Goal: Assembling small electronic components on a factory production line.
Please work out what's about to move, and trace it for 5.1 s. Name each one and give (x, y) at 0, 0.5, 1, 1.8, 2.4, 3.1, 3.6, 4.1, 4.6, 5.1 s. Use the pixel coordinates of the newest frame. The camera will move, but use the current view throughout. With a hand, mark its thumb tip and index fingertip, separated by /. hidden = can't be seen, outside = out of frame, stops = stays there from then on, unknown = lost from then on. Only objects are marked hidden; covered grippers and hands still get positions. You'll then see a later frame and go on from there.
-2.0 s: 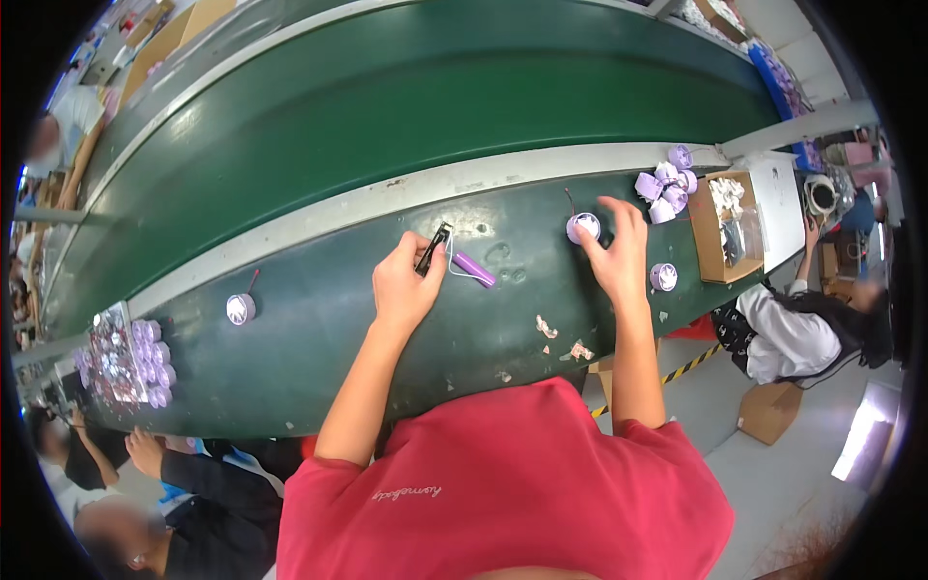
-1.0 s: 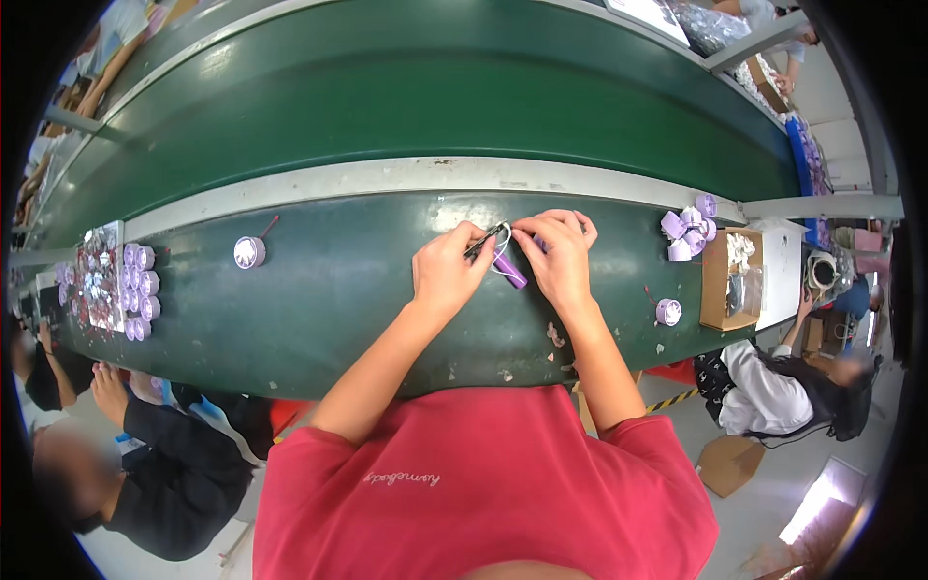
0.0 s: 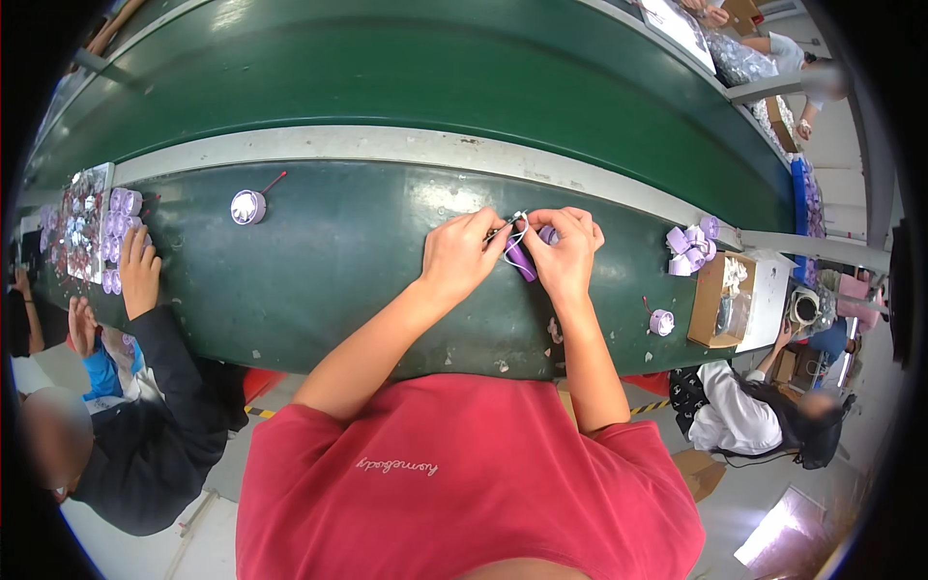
purple battery tester with black clip and white wires: (518, 257) (518, 258) (518, 258) (518, 258) (517, 260) (511, 255) (505, 256) (516, 271) (531, 278) (537, 276)
purple round housing with white insert and red wire: (548, 235) (547, 236) (549, 234) (545, 237) (545, 236) (553, 237) (575, 252) (249, 181) stops
purple round housing with white insert and red wire: (661, 322) (661, 322) (661, 322) (661, 322) (661, 322) (661, 322) (661, 322) (661, 322) (634, 291) (606, 234)
right hand: (525, 223)/(531, 223) (523, 224)/(532, 224) (524, 225)/(539, 214) (525, 226)/(531, 226) (522, 225)/(530, 224) (555, 268)/(584, 220) (560, 257)/(576, 235) (589, 244)/(607, 209) (623, 295)/(635, 270) (583, 258)/(589, 233)

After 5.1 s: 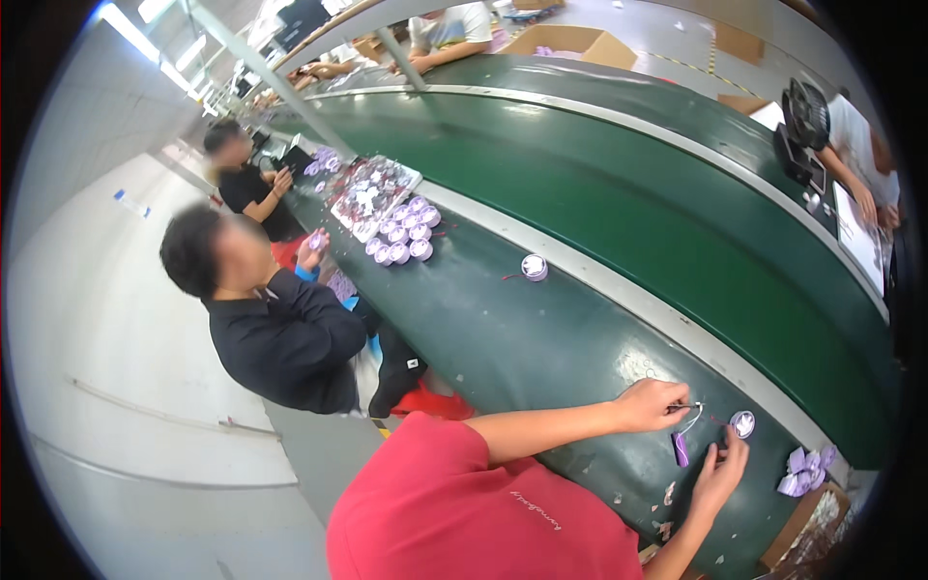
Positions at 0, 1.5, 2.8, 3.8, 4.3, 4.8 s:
purple round housing with white insert and red wire: (742, 423) (728, 403) stops
right hand: (720, 448)/(733, 427) (720, 420)/(723, 416) (708, 413)/(711, 409) (693, 415)/(702, 407) (695, 413)/(703, 406) (706, 414)/(711, 407)

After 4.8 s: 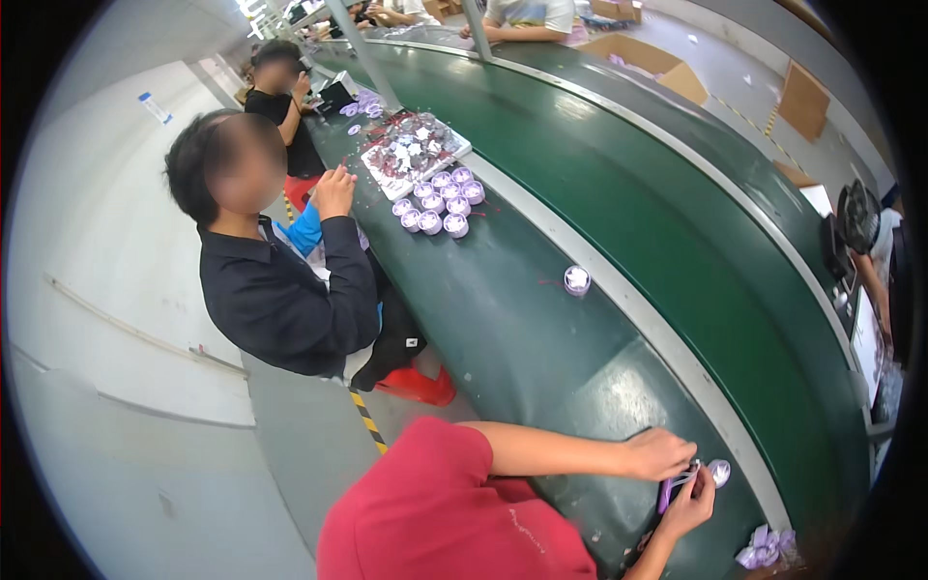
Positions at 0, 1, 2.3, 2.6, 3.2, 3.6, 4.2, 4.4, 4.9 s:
right hand: (696, 473)/(702, 467) (707, 482)/(702, 485) (713, 481)/(711, 477) (708, 482)/(713, 478) (711, 484)/(718, 479) (700, 480)/(706, 474) stops

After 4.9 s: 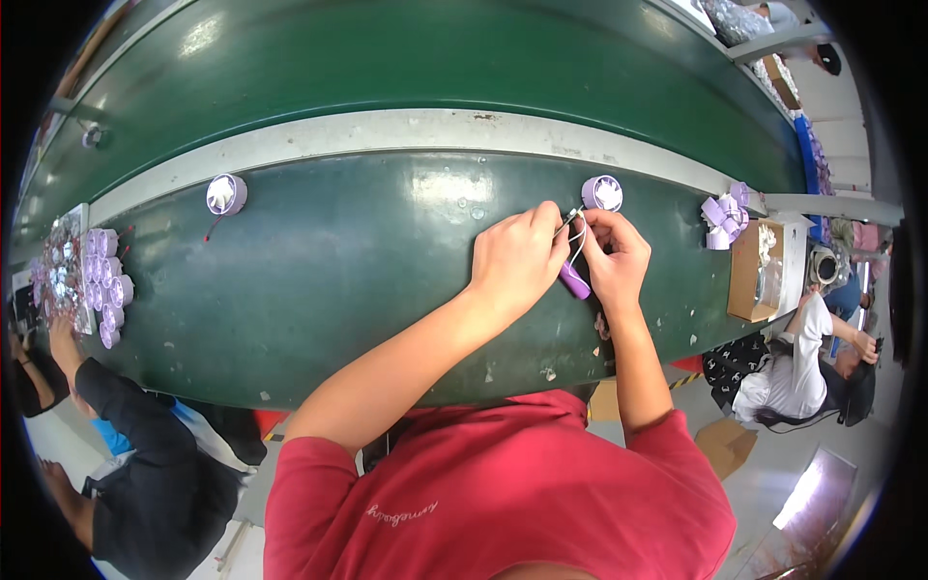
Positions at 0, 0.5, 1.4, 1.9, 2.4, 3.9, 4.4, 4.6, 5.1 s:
right hand: (578, 224)/(583, 216) (593, 222)/(594, 217) (589, 205)/(591, 201) (575, 214)/(576, 204) (582, 217)/(586, 207) (584, 218)/(587, 206) (578, 221)/(580, 212) stops

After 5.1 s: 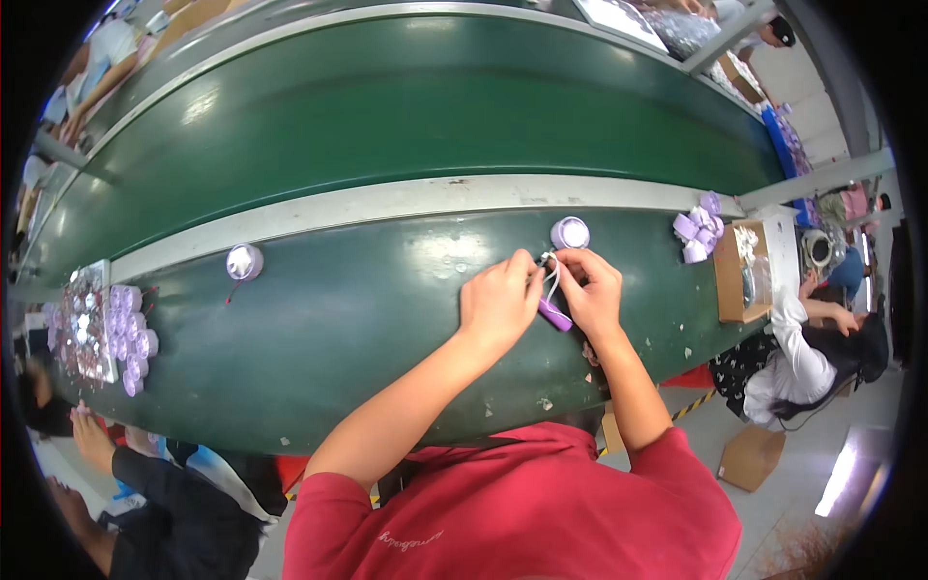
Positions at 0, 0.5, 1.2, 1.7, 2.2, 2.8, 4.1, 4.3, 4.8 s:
purple battery tester with black clip and white wires: (552, 312) (573, 313) (581, 309) (578, 306) (578, 305) (575, 301) (577, 302) (584, 306) (557, 305)
purple round housing with white insert and red wire: (570, 233) (578, 239) (281, 366) stops
purple round housing with white insert and red wire: hidden hidden hidden hidden hidden (615, 234) hidden hidden (594, 264)
left hand: (540, 272)/(527, 273) (558, 274)/(545, 263) (564, 278)/(555, 262) (564, 272)/(554, 259) (565, 273)/(553, 260) (565, 271)/(553, 258) (560, 270)/(549, 258) (557, 259)/(546, 253) (539, 263)/(525, 264)
right hand: (558, 264)/(560, 257) (584, 234)/(591, 198) (651, 231)/(656, 204) (690, 272)/(719, 260) (695, 242)/(719, 228) (617, 221)/(620, 216) (597, 235)/(601, 234) (600, 236)/(603, 231) (567, 255)/(570, 244)

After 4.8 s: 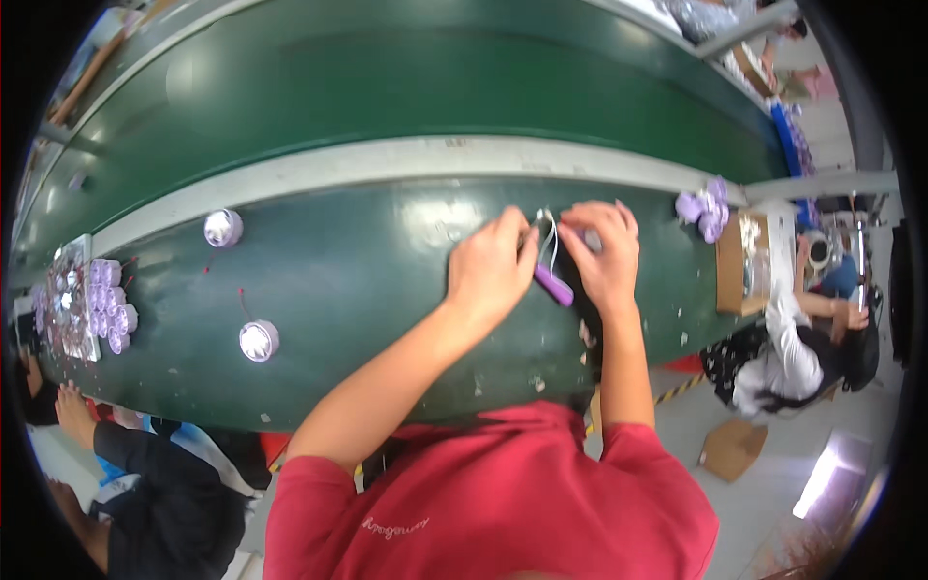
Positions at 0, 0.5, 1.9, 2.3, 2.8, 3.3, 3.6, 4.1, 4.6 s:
purple battery tester with black clip and white wires: (551, 281) (548, 284) (548, 284) (548, 287) (552, 286) (568, 291) (567, 288) (571, 286) (561, 284)
purple round housing with white insert and red wire: (592, 239) (581, 241) (576, 240) (577, 241) (575, 239) (505, 199) (415, 210) stops
purple round housing with white insert and red wire: hidden (706, 225) (706, 225) (706, 225) (699, 213) (694, 205) (691, 201) (687, 199) (631, 216)
left hand: (533, 236)/(519, 236) (535, 239)/(519, 240) (537, 244)/(521, 244) (537, 245)/(522, 245) (538, 235)/(525, 236) (565, 245)/(552, 238) (565, 245)/(551, 236) (568, 241)/(554, 233) (560, 233)/(541, 232)
right hand: (563, 229)/(567, 218) (554, 233)/(560, 226) (551, 237)/(560, 230) (552, 238)/(560, 231) (573, 243)/(583, 225) (589, 205)/(588, 158) (694, 198)/(705, 174) (665, 193)/(678, 173) (636, 229)/(631, 195)

